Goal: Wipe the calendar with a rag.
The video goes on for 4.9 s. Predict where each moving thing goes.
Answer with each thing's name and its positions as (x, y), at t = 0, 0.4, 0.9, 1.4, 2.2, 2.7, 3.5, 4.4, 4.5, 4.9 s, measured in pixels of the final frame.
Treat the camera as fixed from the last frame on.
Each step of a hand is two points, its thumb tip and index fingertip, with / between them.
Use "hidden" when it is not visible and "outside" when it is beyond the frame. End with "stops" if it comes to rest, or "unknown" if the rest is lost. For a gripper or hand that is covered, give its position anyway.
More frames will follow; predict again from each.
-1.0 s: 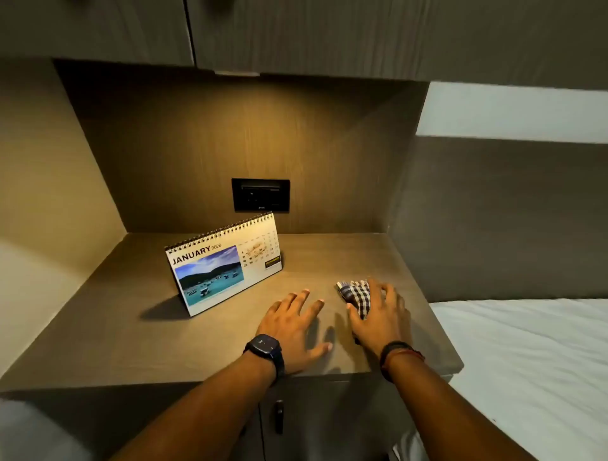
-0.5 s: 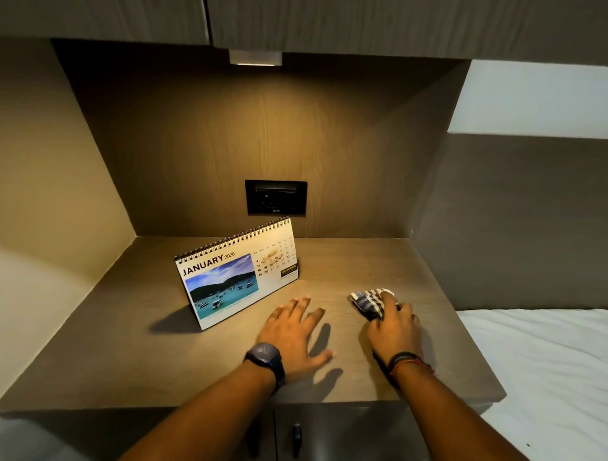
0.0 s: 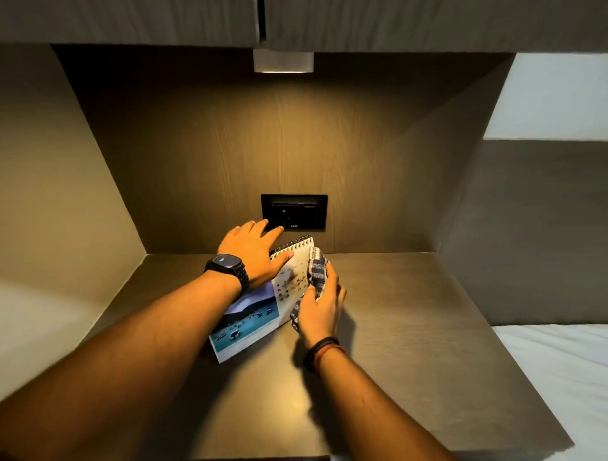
checkered rag: (314, 276) (288, 286) (292, 284) (289, 288) (284, 293) (285, 296) (290, 289) (332, 293) (366, 294) (417, 338)
left hand: (290, 249)/(280, 224) (288, 252)/(285, 239) (286, 249)/(285, 238) (287, 249)/(287, 237) (288, 249)/(289, 235) (288, 249)/(289, 236) (288, 254)/(288, 228) (298, 262)/(289, 217) (308, 261)/(298, 213) (390, 378)/(376, 323)
right hand: (314, 291)/(328, 260) (286, 306)/(294, 276) (291, 304)/(304, 274) (291, 304)/(307, 272) (285, 313)/(293, 279) (289, 316)/(296, 282) (293, 308)/(303, 275) (340, 308)/(339, 277) (376, 308)/(376, 278) (430, 354)/(423, 323)

